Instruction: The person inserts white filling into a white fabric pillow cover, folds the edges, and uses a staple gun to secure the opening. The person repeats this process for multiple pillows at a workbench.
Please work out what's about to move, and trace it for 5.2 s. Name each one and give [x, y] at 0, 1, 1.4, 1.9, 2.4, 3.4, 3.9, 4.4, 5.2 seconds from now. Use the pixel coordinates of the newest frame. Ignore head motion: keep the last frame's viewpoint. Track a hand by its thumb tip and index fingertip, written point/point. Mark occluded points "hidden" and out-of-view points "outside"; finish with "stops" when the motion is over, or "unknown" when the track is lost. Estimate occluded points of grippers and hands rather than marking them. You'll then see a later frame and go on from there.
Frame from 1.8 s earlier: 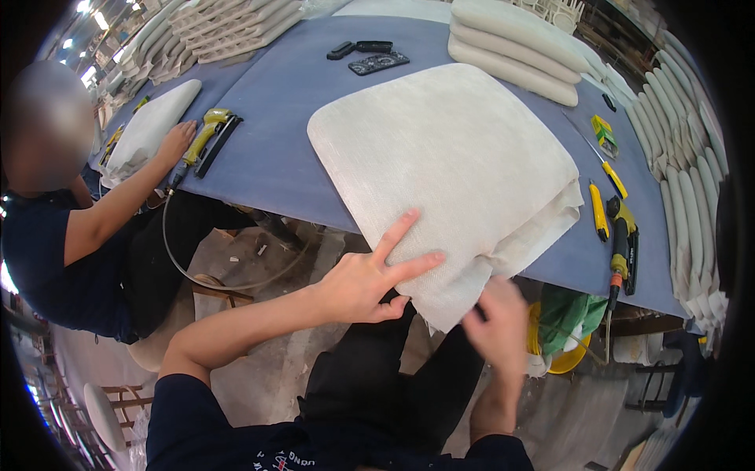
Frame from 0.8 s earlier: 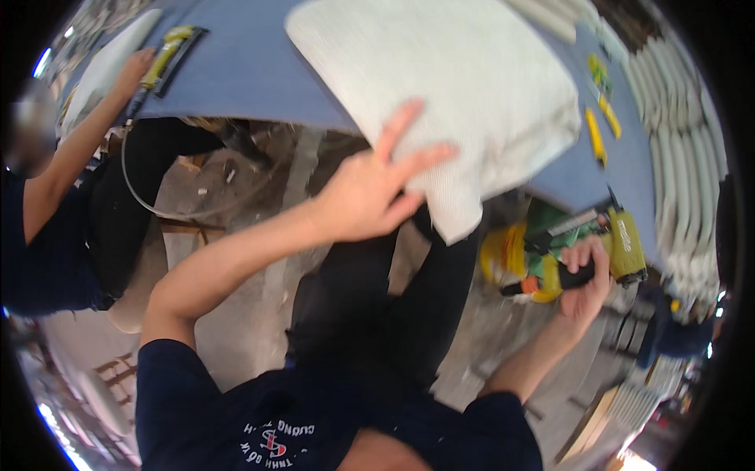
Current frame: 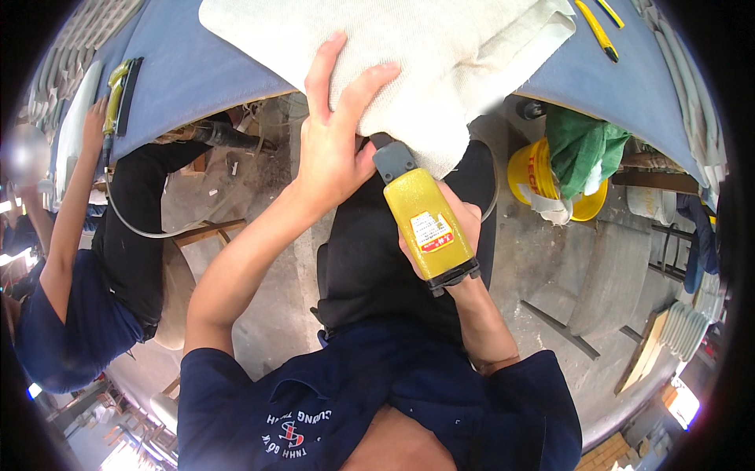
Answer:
white fabric-covered cushion: [395, 53] outside [390, 8] [392, 25] [390, 28] outside [377, 7] [386, 39] [384, 33]
yellow-green pneumatic staple gun: [427, 224] [643, 82] [642, 78] [642, 78] [642, 78] [642, 78] [646, 69] [440, 235] [423, 210]
left hand: [379, 126]/[401, 73] [364, 126]/[380, 74] [355, 126]/[332, 68] [370, 135]/[348, 69] [383, 141]/[342, 66] [366, 131]/[338, 84] [383, 131]/[360, 67] [371, 136]/[350, 71] [356, 133]/[346, 69]
right hand: [391, 233]/[407, 188] [631, 80]/[642, 73] [446, 172]/[425, 142] [396, 149]/[380, 151] [383, 137]/[370, 135] [590, 67]/[598, 68] [647, 94]/[661, 89] [416, 234]/[439, 189] [392, 210]/[410, 179]

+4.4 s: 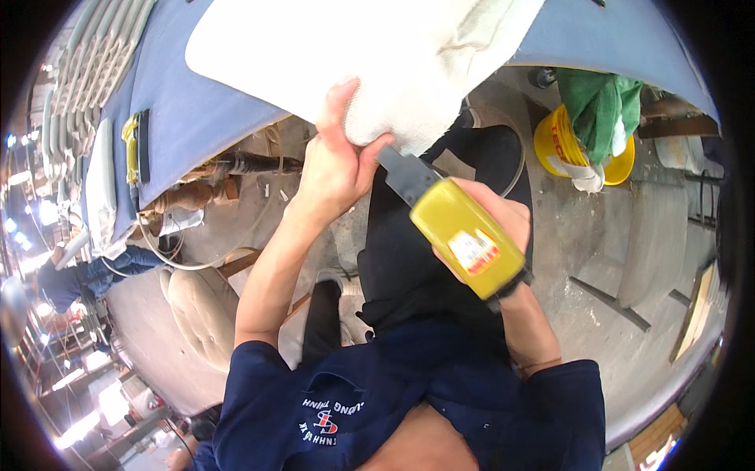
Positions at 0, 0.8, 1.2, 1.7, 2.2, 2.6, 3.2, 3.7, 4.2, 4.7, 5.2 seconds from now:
white fabric-covered cushion: [366, 47] [363, 41] [369, 35] outside outside [381, 18] [389, 0] [378, 3] [379, 21] [383, 31] [384, 36]
yellow-green pneumatic staple gun: [460, 230] [441, 207] [437, 202] [641, 58] [637, 27] stops
long screwdriver with yellow and blue handle: hidden hidden hidden hidden hidden outside [671, 135] [615, 191] [495, 204] [468, 195] [465, 195]
left hand: [378, 144]/[339, 86] [364, 144]/[335, 86] [352, 149]/[332, 85] [368, 137]/[341, 85] [367, 141]/[351, 91] [323, 2]/outside outside outside [354, 16]/outside [408, 40]/outside [404, 41]/outside
right hand: [437, 233]/[450, 184] [411, 212]/[422, 178] [408, 209]/[417, 173] [622, 60]/[623, 50] outside outside [606, 97]/[599, 87] [565, 170]/[547, 171] [479, 226]/[467, 204] [464, 212]/[438, 206] [461, 210]/[431, 210]

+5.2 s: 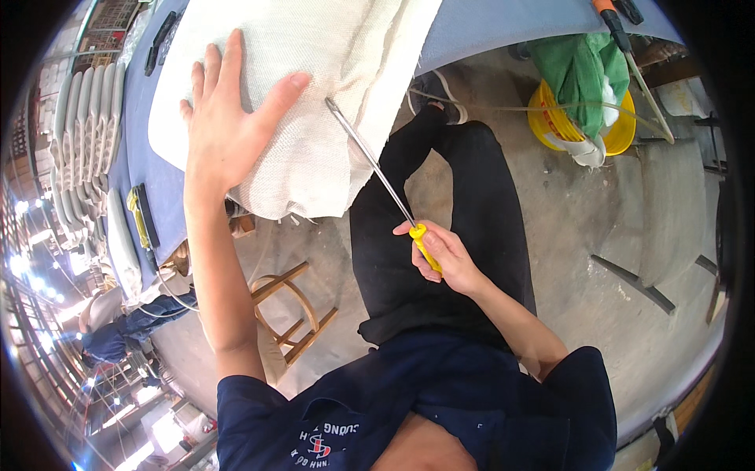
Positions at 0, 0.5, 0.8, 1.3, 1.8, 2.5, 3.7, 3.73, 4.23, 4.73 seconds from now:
white fabric-covered cushion: [289, 88] [286, 68] [283, 68] [289, 73] [287, 69] [283, 61] [292, 68] [291, 69] [267, 67] [270, 61]
long screwdriver with yellow and blue handle: [413, 224] [364, 200] [364, 201] [374, 224] [365, 244] [372, 215] [407, 226] [404, 225] [356, 214] [348, 209]
left hand: [304, 89]/[231, 38] [307, 94]/[261, 23] [301, 91]/[267, 25] [303, 90]/[267, 24] [304, 95]/[269, 26] [310, 93]/[270, 22] [343, 107]/[279, 16] [343, 107]/[279, 17] [327, 107]/[272, 23] [330, 107]/[277, 22]
right hand: [424, 232]/[397, 235] [363, 207]/[359, 221] [363, 207]/[361, 223] [375, 229]/[368, 255] [367, 245]/[360, 282] [375, 222]/[365, 236] [410, 227]/[404, 259] [405, 226]/[401, 257] [362, 208]/[358, 227] [351, 189]/[347, 197]

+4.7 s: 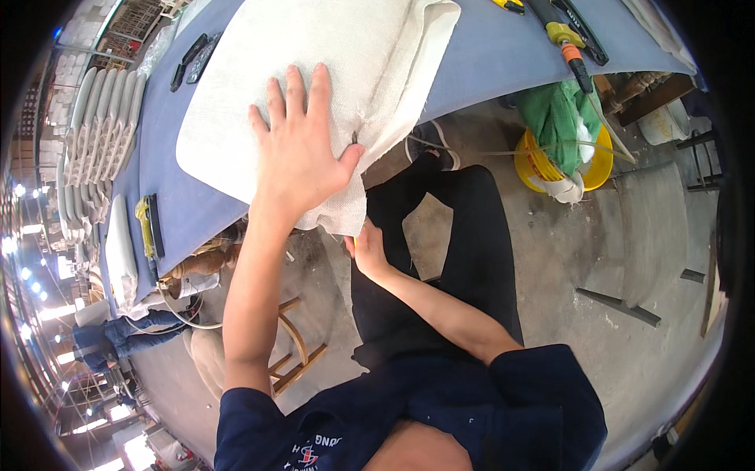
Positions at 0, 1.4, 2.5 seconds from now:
white fabric-covered cushion: [309, 97] [305, 89] [290, 85]
long screwdriver with yellow and blue handle: [354, 235] [387, 186] [480, 31]
left hand: [352, 143]/[320, 65] [340, 110]/[346, 81] [359, 105]/[357, 100]
right hand: [356, 220]/[350, 228] [380, 198]/[383, 186] [482, 59]/[491, 40]

